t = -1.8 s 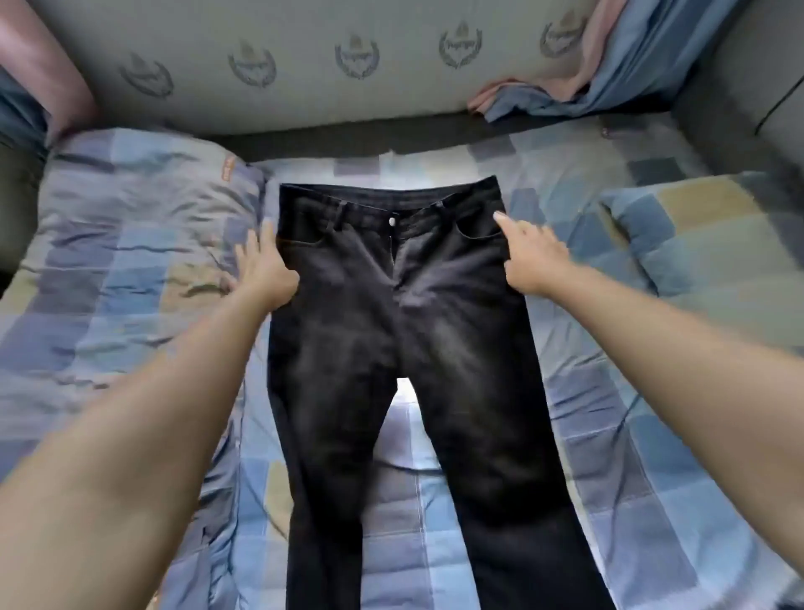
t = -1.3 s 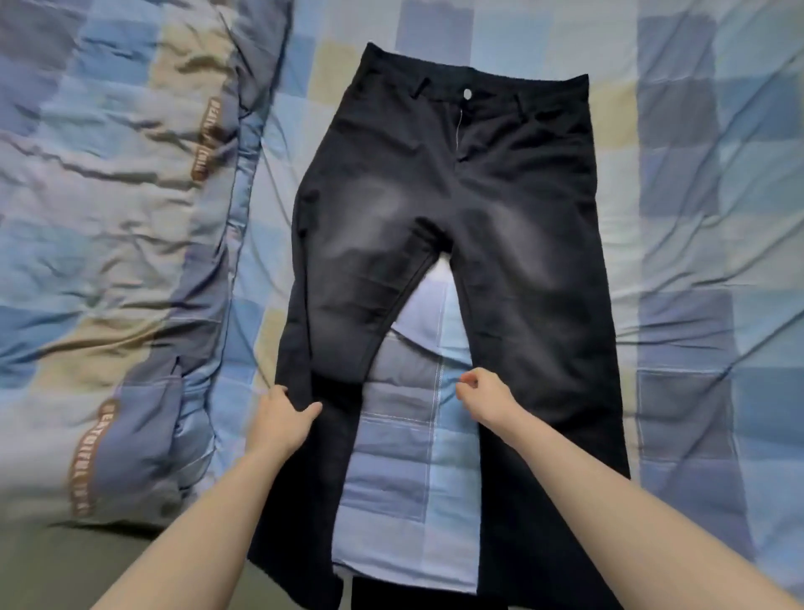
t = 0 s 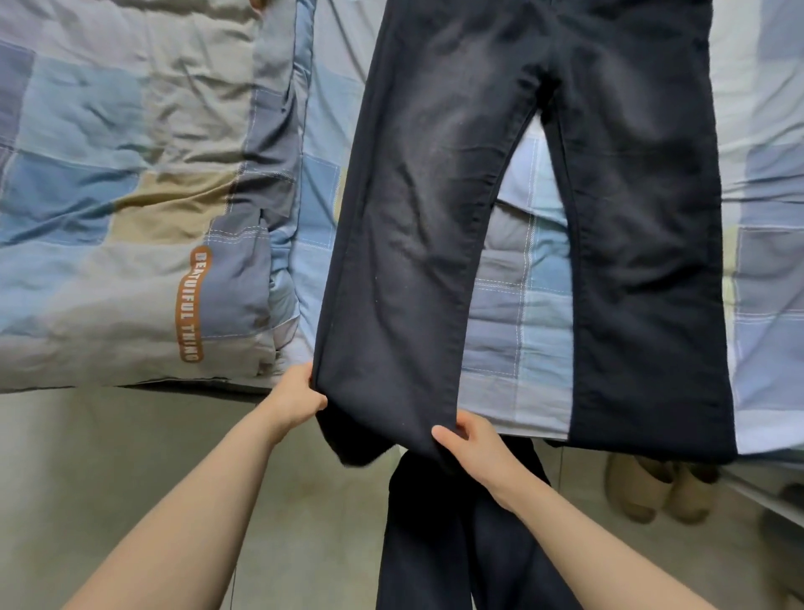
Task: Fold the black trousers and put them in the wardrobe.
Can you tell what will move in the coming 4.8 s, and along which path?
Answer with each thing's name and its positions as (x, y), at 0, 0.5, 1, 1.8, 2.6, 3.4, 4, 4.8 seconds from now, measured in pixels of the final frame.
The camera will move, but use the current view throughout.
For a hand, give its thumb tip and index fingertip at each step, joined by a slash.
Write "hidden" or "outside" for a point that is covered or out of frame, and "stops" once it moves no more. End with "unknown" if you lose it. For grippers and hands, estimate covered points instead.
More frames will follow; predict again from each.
black trousers: (543, 119) (547, 105) (560, 105) (559, 110) (518, 118) (453, 158) (452, 148) (439, 150)
left hand: (315, 411)/(331, 395) (354, 427)/(371, 374) (599, 335)/(571, 318) (612, 310)/(621, 266) (671, 180)/(693, 171) (385, 84)/(377, 79) (383, 53)/(376, 60) (387, 41)/(369, 46)
right hand: (435, 432)/(423, 422) (526, 417)/(518, 404) (697, 355)/(733, 346) (724, 263)/(714, 267) (705, 41)/(700, 44) outside outside outside

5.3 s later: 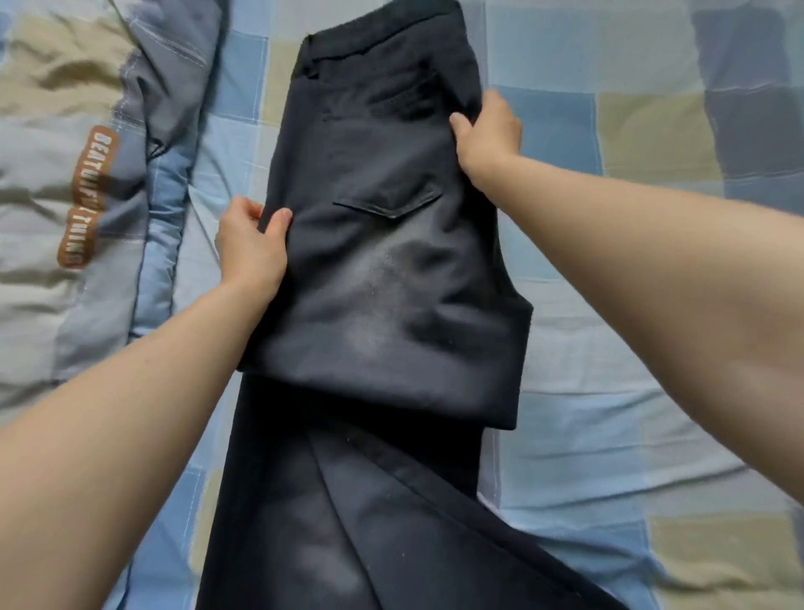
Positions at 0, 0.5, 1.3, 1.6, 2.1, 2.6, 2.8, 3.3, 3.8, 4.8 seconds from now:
black trousers: (383, 333) (375, 351) (367, 392) (367, 425) (368, 428) (352, 434) (346, 438) (313, 548) (339, 489) (330, 573)
left hand: (283, 208)/(270, 218) (271, 297)/(257, 310) (350, 449)/(326, 469) (368, 495)/(346, 510) outside outside outside outside outside outside
right hand: (459, 111)/(471, 117) (511, 313)/(512, 341) (441, 550)/(464, 512) outside (433, 553)/(457, 551) outside outside outside outside outside

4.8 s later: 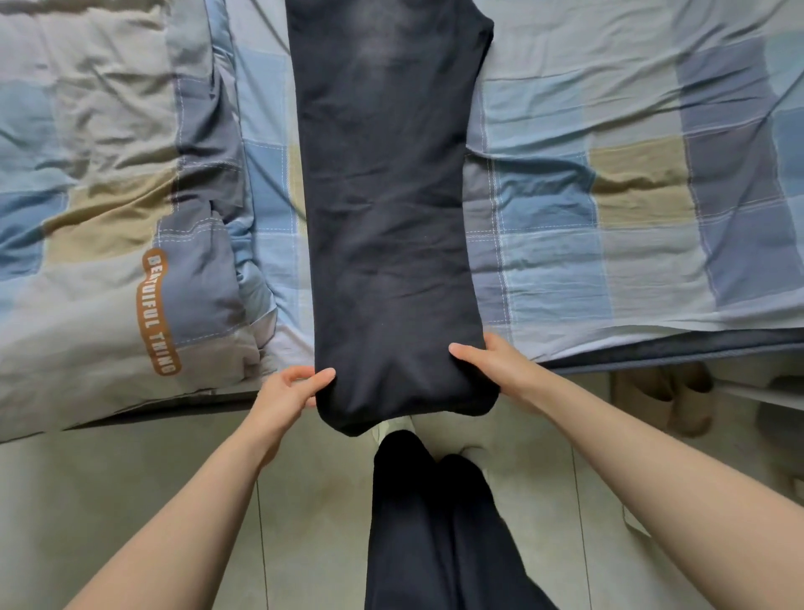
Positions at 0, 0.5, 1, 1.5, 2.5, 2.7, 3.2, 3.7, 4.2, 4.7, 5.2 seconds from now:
black trousers: (383, 157) (412, 203) (414, 201) (405, 98) (398, 137) (400, 144) (400, 144) (400, 144) (400, 144) (400, 144) (396, 132)
left hand: (334, 372)/(330, 378) (386, 447)/(371, 412) (359, 490)/(354, 428) (307, 235)/(314, 232) (344, 334)/(330, 335) (305, 331)/(333, 273) (314, 221)/(358, 205) (326, 216)/(361, 207) (325, 251)/(375, 245) (458, 129)/(465, 90) (462, 127)/(462, 98)
right hand: (451, 351)/(450, 344) (518, 442)/(508, 443) (534, 456)/(539, 446) (571, 178)/(554, 187) (480, 303)/(491, 301) (513, 281)/(496, 230) (496, 181)/(446, 180) (483, 197)/(448, 205) (500, 219)/(461, 234) (508, 41)/(509, 45) (482, 83)/(456, 67)

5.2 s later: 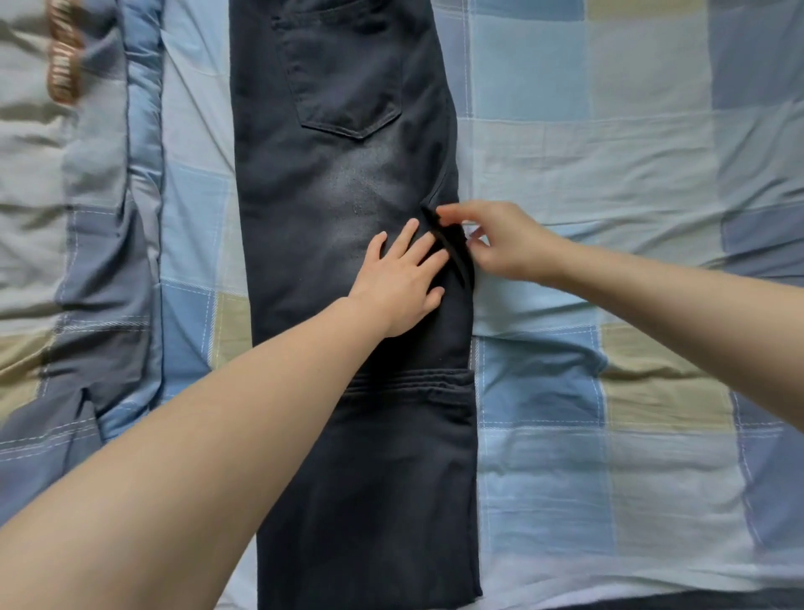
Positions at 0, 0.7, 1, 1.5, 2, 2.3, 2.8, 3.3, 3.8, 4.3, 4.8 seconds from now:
black trousers: (356, 283) (358, 299) (362, 306) (368, 206) (350, 190) (352, 189) (354, 192) (354, 192) (354, 206) (358, 406) (331, 285)
left hand: (440, 285)/(445, 243) (233, 440)/(310, 460) (303, 457)/(350, 458) (283, 243)/(302, 276) (279, 297)/(263, 292) (287, 298)/(247, 232) (236, 291)/(248, 235) (248, 213)/(302, 194) (237, 232)/(311, 210) (237, 505)/(246, 427) (251, 362)/(249, 350)
right hand: (468, 240)/(438, 212) (473, 282)/(446, 249) (472, 265)/(429, 227) (462, 201)/(441, 209) (424, 189)/(444, 199) (434, 208)/(447, 206) (458, 207)/(465, 175) (460, 175)/(408, 162) (454, 193)/(412, 174) (458, 408)/(437, 405) (452, 263)/(461, 294)

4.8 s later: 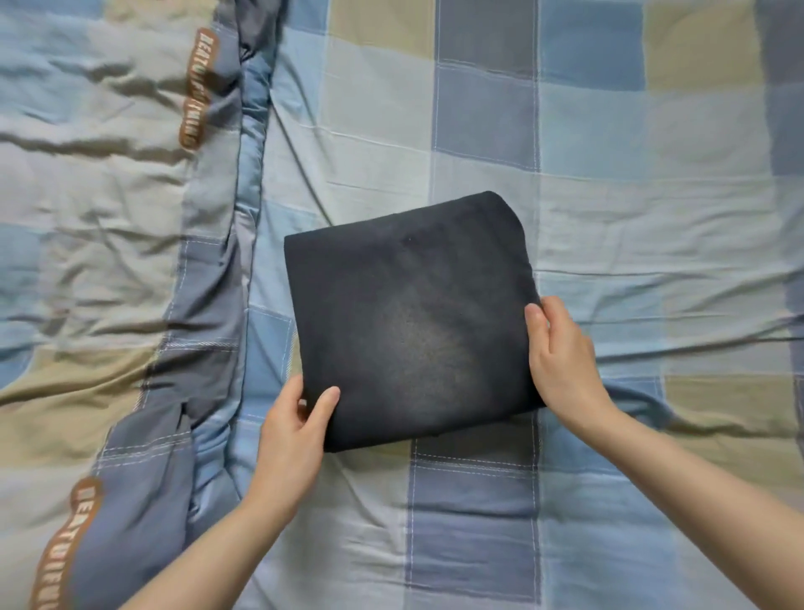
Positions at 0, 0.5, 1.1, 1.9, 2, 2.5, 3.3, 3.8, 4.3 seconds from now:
black trousers: (412, 321) (410, 320) (411, 323) (415, 322) (417, 321) (422, 388) hidden hidden hidden
left hand: (332, 389)/(331, 377) (340, 331)/(298, 308) (362, 356)/(350, 301) (363, 350)/(348, 299) (367, 345)/(353, 302) (380, 416)/(361, 376) unknown
right hand: (531, 308)/(540, 338) (498, 289)/(533, 267) (469, 329)/(473, 276) (469, 330)/(471, 272) (467, 329)/(467, 274) (499, 396)/(496, 344) unknown

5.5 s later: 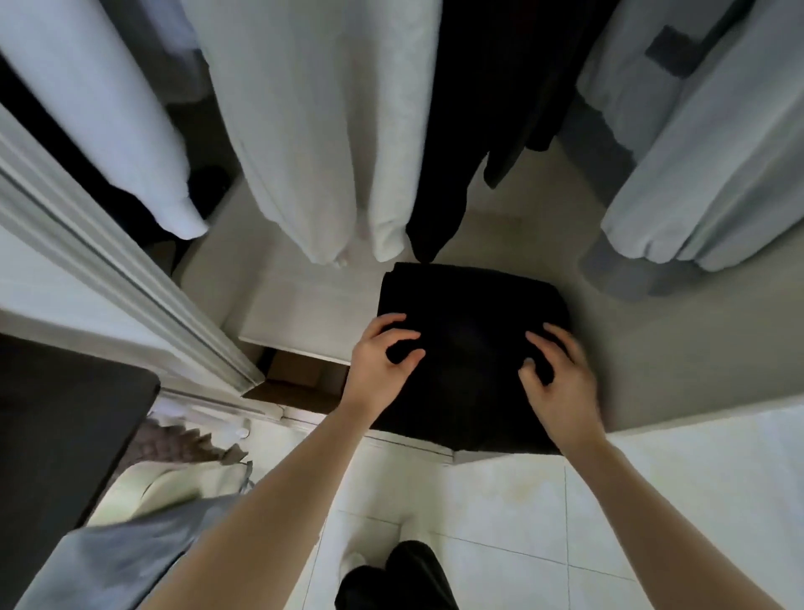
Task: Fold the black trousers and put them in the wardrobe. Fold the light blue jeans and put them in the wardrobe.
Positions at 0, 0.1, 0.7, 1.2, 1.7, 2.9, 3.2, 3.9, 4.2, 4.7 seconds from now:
black trousers: (467, 356) (483, 329) (466, 304) (462, 320) (462, 308) (439, 313) stops
light blue jeans: (107, 560) (107, 560) (107, 560) (107, 560) (107, 560) (107, 560) (107, 560) (178, 607) outside outside
left hand: (419, 353)/(418, 337) (429, 319)/(427, 303) (420, 292)/(419, 272) (418, 310)/(419, 296) (418, 306)/(413, 280) outside outside outside outside unknown
right hand: (530, 360)/(532, 336) (536, 332)/(539, 311) (511, 302)/(512, 283) (507, 325)/(508, 303) (499, 313)/(513, 294) outside/(153, 605) outside outside/(71, 560) outside unknown

